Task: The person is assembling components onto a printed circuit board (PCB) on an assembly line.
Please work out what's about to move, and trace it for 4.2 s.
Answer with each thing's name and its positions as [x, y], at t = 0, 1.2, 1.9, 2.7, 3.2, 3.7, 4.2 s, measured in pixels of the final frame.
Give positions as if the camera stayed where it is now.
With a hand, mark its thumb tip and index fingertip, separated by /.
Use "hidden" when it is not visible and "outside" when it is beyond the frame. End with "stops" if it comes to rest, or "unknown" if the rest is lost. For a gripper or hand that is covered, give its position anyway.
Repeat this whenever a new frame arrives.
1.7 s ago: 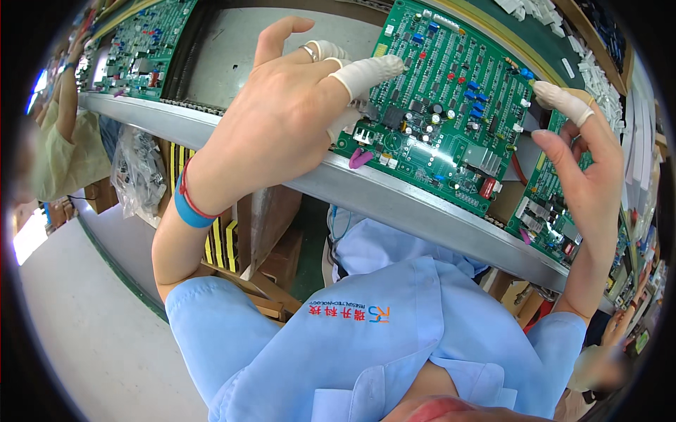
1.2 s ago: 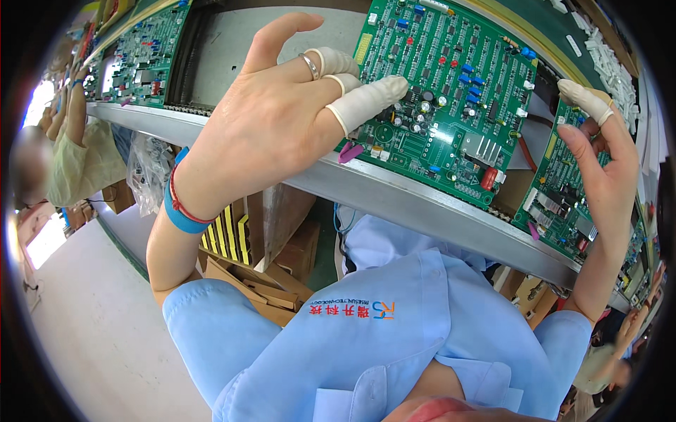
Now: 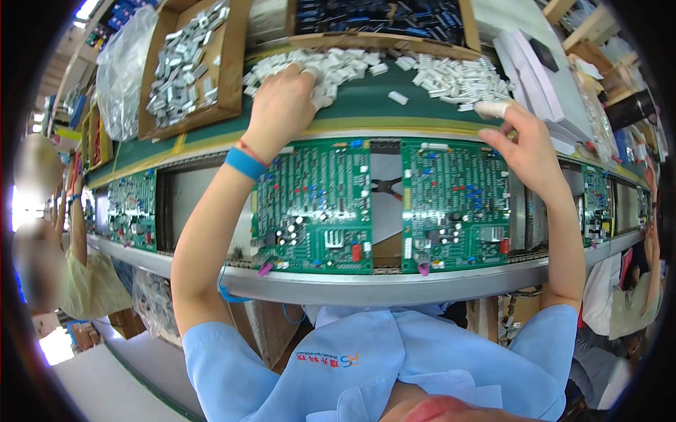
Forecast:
black cylindrical capacitor: hidden hidden hidden [528, 249] [538, 259] hidden hidden
left hand: [318, 93]/[313, 80] [306, 73]/[317, 65] [352, 122]/[356, 114] [443, 254]/[458, 241] [451, 257]/[449, 246] [453, 250]/[451, 242] [451, 253]/[447, 248]
right hand: [483, 130]/[480, 104] [488, 83]/[479, 78] [464, 255]/[455, 242] [504, 257]/[504, 231] [532, 259]/[533, 232] [528, 265]/[526, 244] [522, 264]/[524, 236]

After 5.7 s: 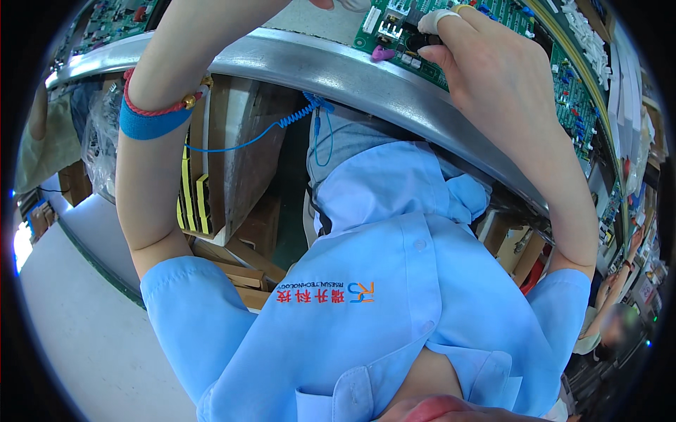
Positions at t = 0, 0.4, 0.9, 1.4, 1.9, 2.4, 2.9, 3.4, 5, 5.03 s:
coil inductor on white base: hidden hidden hidden hidden hidden hidden hidden [593, 176] [565, 168] [566, 168]
left hand: outside outside [430, 56]/[435, 46] [449, 72]/[459, 59] outside [475, 37]/[504, 24] [134, 108]/[127, 97] [192, 193]/[184, 183] [101, 146]/[113, 118] [102, 143]/[116, 112]
right hand: [430, 53]/[451, 48] [460, 63]/[483, 42] [551, 123]/[555, 92] [562, 141]/[566, 114] [548, 264]/[551, 267] [490, 268]/[491, 267] [599, 263]/[612, 250] [593, 196]/[609, 167] [572, 184]/[581, 166] [573, 186]/[581, 167]

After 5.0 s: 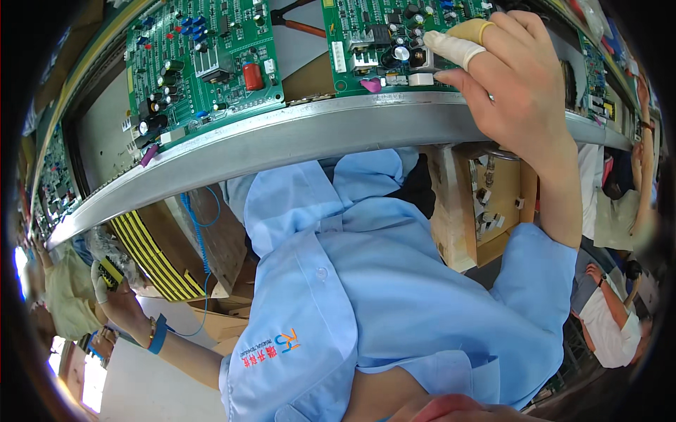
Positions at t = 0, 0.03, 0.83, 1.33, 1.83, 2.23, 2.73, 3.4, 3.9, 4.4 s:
yellow and black transformer: [111, 273] [110, 274] [132, 231] [148, 223] [148, 225] [146, 231] [144, 232] [140, 228] [144, 236] hidden
coil inductor on white base: [421, 58] [422, 58] [421, 60] [436, 58] [451, 59] [461, 65] [452, 63] [456, 64] [449, 60] [455, 85]
left hand: [100, 283]/[98, 263] [98, 283]/[95, 260] [113, 234]/[115, 209] [125, 226]/[128, 204] [125, 230]/[129, 208] [125, 238]/[130, 217] [121, 238]/[126, 215] [113, 229]/[119, 203] [119, 239]/[124, 217] unknown
right hand: [462, 70]/[441, 36] [464, 71]/[442, 37] [452, 86]/[443, 49] [470, 72]/[443, 37] [480, 64]/[444, 36] [490, 84]/[460, 46] [476, 72]/[444, 41] [496, 74]/[455, 51] [476, 74]/[447, 42] [474, 98]/[459, 56]

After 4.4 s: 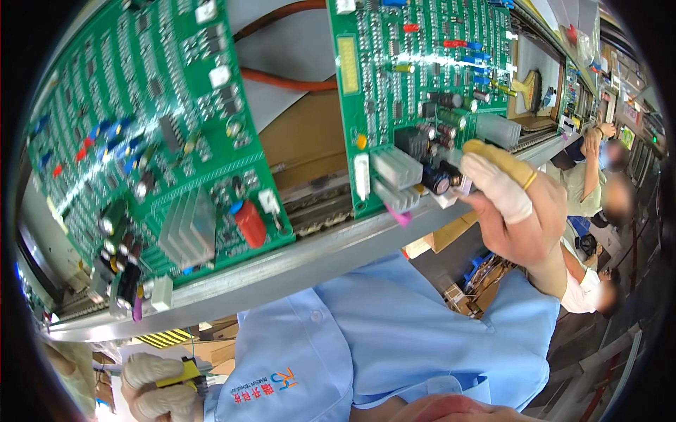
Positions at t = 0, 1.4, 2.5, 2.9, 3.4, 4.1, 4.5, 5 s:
yellow and black transformer: hidden [171, 373] [495, 135] [493, 142] [494, 148] [495, 158] stops
yellow and black transformer: hidden hidden hidden hidden hidden [157, 338] [175, 318] [173, 316]
coil inductor on white base: [456, 179] [440, 168] hidden hidden hidden hidden hidden hidden
coil inductor on white base: hidden hidden [430, 187] [432, 186] [468, 178] [556, 70] [477, 125] [171, 259]
right hand: [470, 188]/[472, 155] [479, 193]/[471, 156] [433, 187]/[441, 181] [436, 186]/[443, 179] [469, 184]/[474, 176] [583, 94]/[575, 51] [453, 166]/outside [218, 254]/[153, 263]

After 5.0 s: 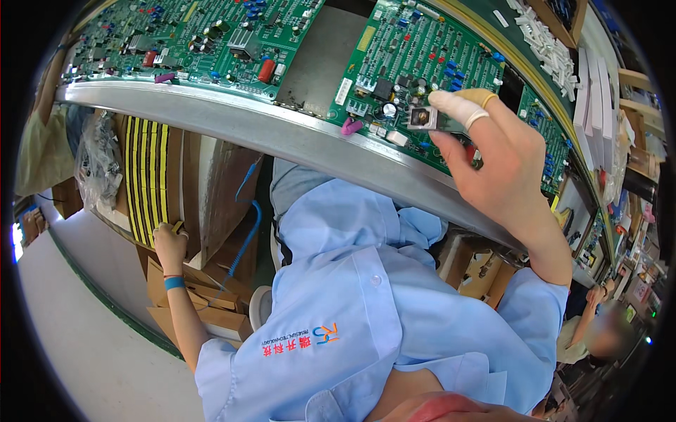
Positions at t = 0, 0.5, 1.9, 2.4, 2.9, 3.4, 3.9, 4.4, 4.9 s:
green circuit board: [423, 74] [423, 74] [423, 74] [423, 74] [453, 115] [433, 109] [493, 99] [529, 138] [569, 186]
green circuit board: [544, 137] [544, 137] [544, 137] [544, 137] [544, 137] [544, 137] [544, 137] [582, 202] [591, 224]
green circuit board: [243, 37] [243, 37] [243, 37] [243, 37] [243, 37] [243, 37] [243, 37] [292, 28] [460, 101]
green circuit board: [127, 42] [127, 42] [127, 42] [127, 42] [127, 42] [127, 42] [120, 32] [172, 17] [331, 30]
yellow and black transformer: [174, 229] [141, 212] [383, 103] [390, 95] [404, 124] [582, 235] stops
coil inductor on white base: [423, 117] [404, 119] hidden hidden hidden hidden hidden hidden hidden
left hand: [179, 234]/[171, 229] [132, 217]/[132, 206] [423, 140]/[509, 86] [419, 139]/[519, 86] [435, 142]/[487, 94] [258, 15]/outside [176, 1]/[171, 1] outside [359, 23]/outside
right hand: [442, 138]/[438, 104] [424, 140]/[417, 108] unknown

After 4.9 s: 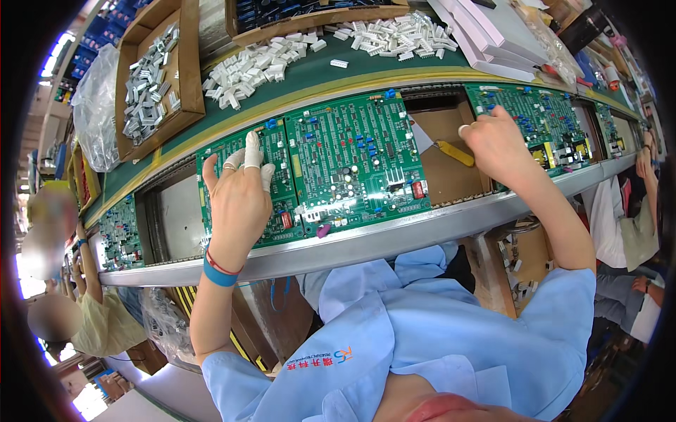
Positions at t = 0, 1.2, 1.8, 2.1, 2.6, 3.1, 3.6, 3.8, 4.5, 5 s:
green circuit board: [514, 121] [539, 122] [539, 122] [539, 122] [539, 122] [539, 122] [539, 122] [539, 122] [539, 122] hidden
green circuit board: [563, 129] [575, 121] [575, 121] [575, 121] [575, 121] [575, 121] [575, 121] [575, 121] hidden hidden
green circuit board: [248, 185] [227, 192] stops
white plastic connector: hidden hidden [253, 179] [283, 205] [307, 208] stops
long white plastic connector: hidden [409, 50] [375, 71] [356, 84] [323, 109] [323, 109] hidden hidden hidden hidden
white plastic connector: hidden hidden hidden hidden hidden hidden hidden hidden [182, 238] [208, 232]
left hand: [259, 167]/[250, 138] [333, 66]/[334, 62] [255, 187]/[251, 161] [282, 215]/[279, 216] [304, 208]/[295, 217] [298, 126]/[295, 125] [355, 58]/[347, 53] [367, 57]/[366, 52] [173, 235]/[181, 235] [205, 233]/[202, 240]
right hand: [476, 143]/[472, 143] [411, 57]/[413, 51] [328, 102]/[325, 100] [330, 102]/[326, 101] [406, 46]/[404, 37] [414, 54]/[413, 49] [406, 53]/[397, 43] [435, 46]/[416, 33] [376, 33]/[369, 25] [306, 51]/[302, 44]

